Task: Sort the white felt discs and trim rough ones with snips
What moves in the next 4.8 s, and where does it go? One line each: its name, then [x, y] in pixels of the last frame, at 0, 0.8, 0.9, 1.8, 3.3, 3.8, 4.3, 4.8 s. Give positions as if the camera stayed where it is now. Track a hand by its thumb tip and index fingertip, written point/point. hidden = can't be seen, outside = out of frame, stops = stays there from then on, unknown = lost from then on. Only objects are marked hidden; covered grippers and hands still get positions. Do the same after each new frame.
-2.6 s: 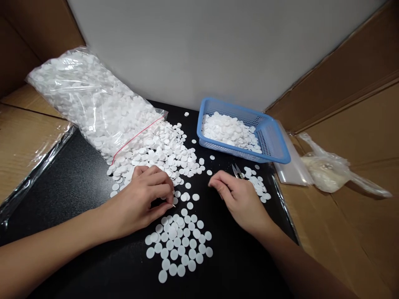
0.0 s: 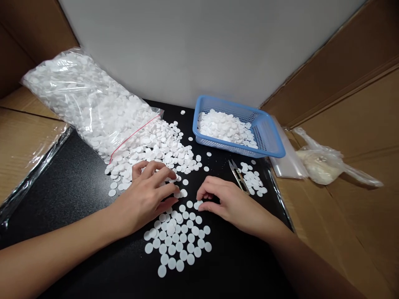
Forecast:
left hand: [174, 195]/[177, 196] [166, 184]/[171, 190] [168, 187]/[173, 193] [161, 186]/[165, 191] [160, 196]/[163, 198] [178, 200]/[171, 198] [166, 193]/[165, 201] [172, 192]/[174, 199]
right hand: [199, 203]/[201, 204] [183, 208]/[191, 212] [187, 201]/[194, 208] [187, 203]/[186, 208] [175, 198]/[174, 203] [176, 196]/[179, 204] [185, 189]/[189, 197] [174, 197]/[178, 201]

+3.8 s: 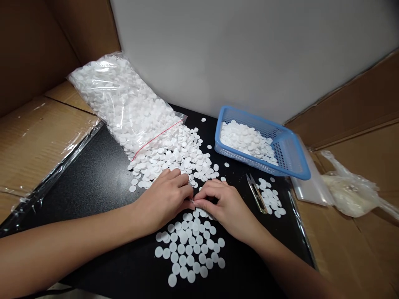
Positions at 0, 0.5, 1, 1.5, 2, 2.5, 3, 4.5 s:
left hand: [194, 203]/[187, 200] [184, 194]/[182, 202] [191, 194]/[193, 201] [190, 205]/[182, 209] [170, 185]/[176, 191] [173, 205]/[177, 213] [170, 191]/[173, 197] [174, 197]/[174, 196]
right hand: [193, 199]/[196, 207] [202, 194]/[206, 202] [195, 199]/[198, 204] [201, 199]/[207, 206] [201, 200]/[199, 205] [202, 192]/[201, 194] [193, 196]/[188, 202] [195, 192]/[196, 200]

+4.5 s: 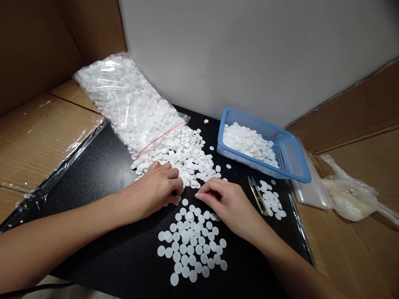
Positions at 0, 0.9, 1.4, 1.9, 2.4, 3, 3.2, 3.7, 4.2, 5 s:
left hand: [177, 196]/[176, 195] [178, 193]/[183, 193] [184, 190]/[184, 192] [181, 197]/[183, 199] [181, 193]/[183, 196] [180, 190]/[189, 198] [176, 198]/[190, 207] [176, 184]/[180, 191] [167, 200]/[166, 207] [184, 194]/[185, 199]
right hand: [197, 192]/[199, 200] [196, 194]/[196, 197] [197, 191]/[197, 197] [208, 189]/[206, 195] [199, 200]/[197, 204] [212, 186]/[206, 191] [209, 186]/[203, 192] [197, 192]/[193, 193] [202, 186]/[196, 186] [200, 196]/[195, 200]

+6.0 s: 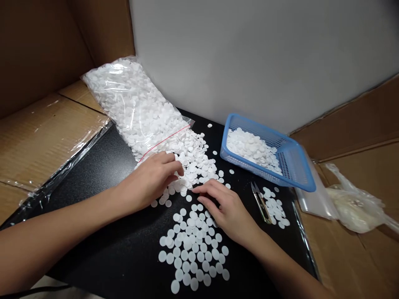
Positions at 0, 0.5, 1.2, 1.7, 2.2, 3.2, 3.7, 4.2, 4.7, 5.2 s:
left hand: [175, 176]/[180, 180] [174, 204]/[171, 205] [184, 182]/[191, 185] [178, 174]/[184, 181] [177, 189]/[180, 190] [182, 193]/[185, 192] [187, 199]/[188, 198] [187, 197]/[189, 198] [188, 194]/[190, 197] [189, 192]/[190, 197]
right hand: [201, 195]/[192, 194] [197, 204]/[189, 210] [205, 187]/[197, 191] [205, 197]/[190, 203] [188, 196]/[185, 192] [200, 199]/[200, 196] [206, 198]/[207, 204] [214, 193]/[213, 198] [207, 193]/[208, 197] [217, 188]/[205, 189]

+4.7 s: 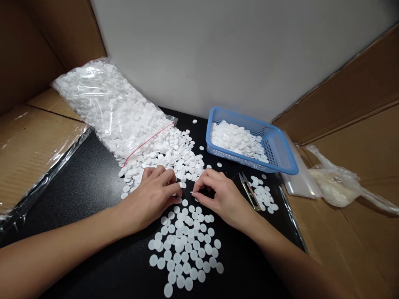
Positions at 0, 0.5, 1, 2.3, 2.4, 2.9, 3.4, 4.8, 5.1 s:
metal thread snips: [249, 192] [249, 192] [249, 192] [249, 183] [251, 185] [255, 192] [249, 196] [252, 194] [272, 185]
white felt disc: hidden hidden [178, 189] [240, 194] [238, 193] [231, 188] [235, 193] [237, 196] [242, 221]
left hand: [176, 195]/[178, 198] [175, 194]/[176, 199] [182, 189]/[181, 186] [240, 192]/[245, 194] [238, 190]/[242, 193] [232, 186]/[234, 189] [239, 190]/[241, 195] [249, 198]/[248, 198] [249, 225]/[255, 198]
right hand: [195, 192]/[196, 196] [203, 186]/[191, 189] [192, 193]/[192, 196] [249, 188]/[248, 184] [252, 187]/[248, 180] [256, 197]/[245, 175] [250, 200]/[239, 181] [256, 201]/[243, 182] [260, 188]/[253, 176]

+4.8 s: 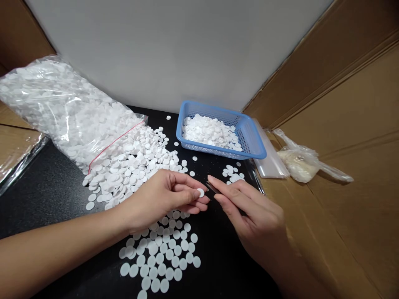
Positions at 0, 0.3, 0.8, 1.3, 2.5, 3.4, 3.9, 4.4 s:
metal thread snips: [214, 189] [234, 176] [219, 174] hidden [215, 193] stops
white felt disc: [201, 193] [207, 217] hidden hidden hidden hidden hidden hidden
bunch of white felt discs: [161, 254] [161, 254] [161, 254] [161, 254] [137, 268] [125, 265] [132, 264] [132, 264]
left hand: [211, 193]/[211, 193] [210, 221]/[221, 191] [175, 273]/[192, 285] [146, 230]/[152, 237] [144, 214]/[163, 211] [137, 202]/[160, 212] [104, 279]/[120, 273] unknown
right hand: [220, 195]/[207, 178] [224, 181]/[219, 170] [221, 179]/[219, 167] [198, 210]/[202, 173] [131, 259]/[146, 215] [124, 249]/[138, 209] [173, 230]/[165, 223] [164, 228]/[156, 227]

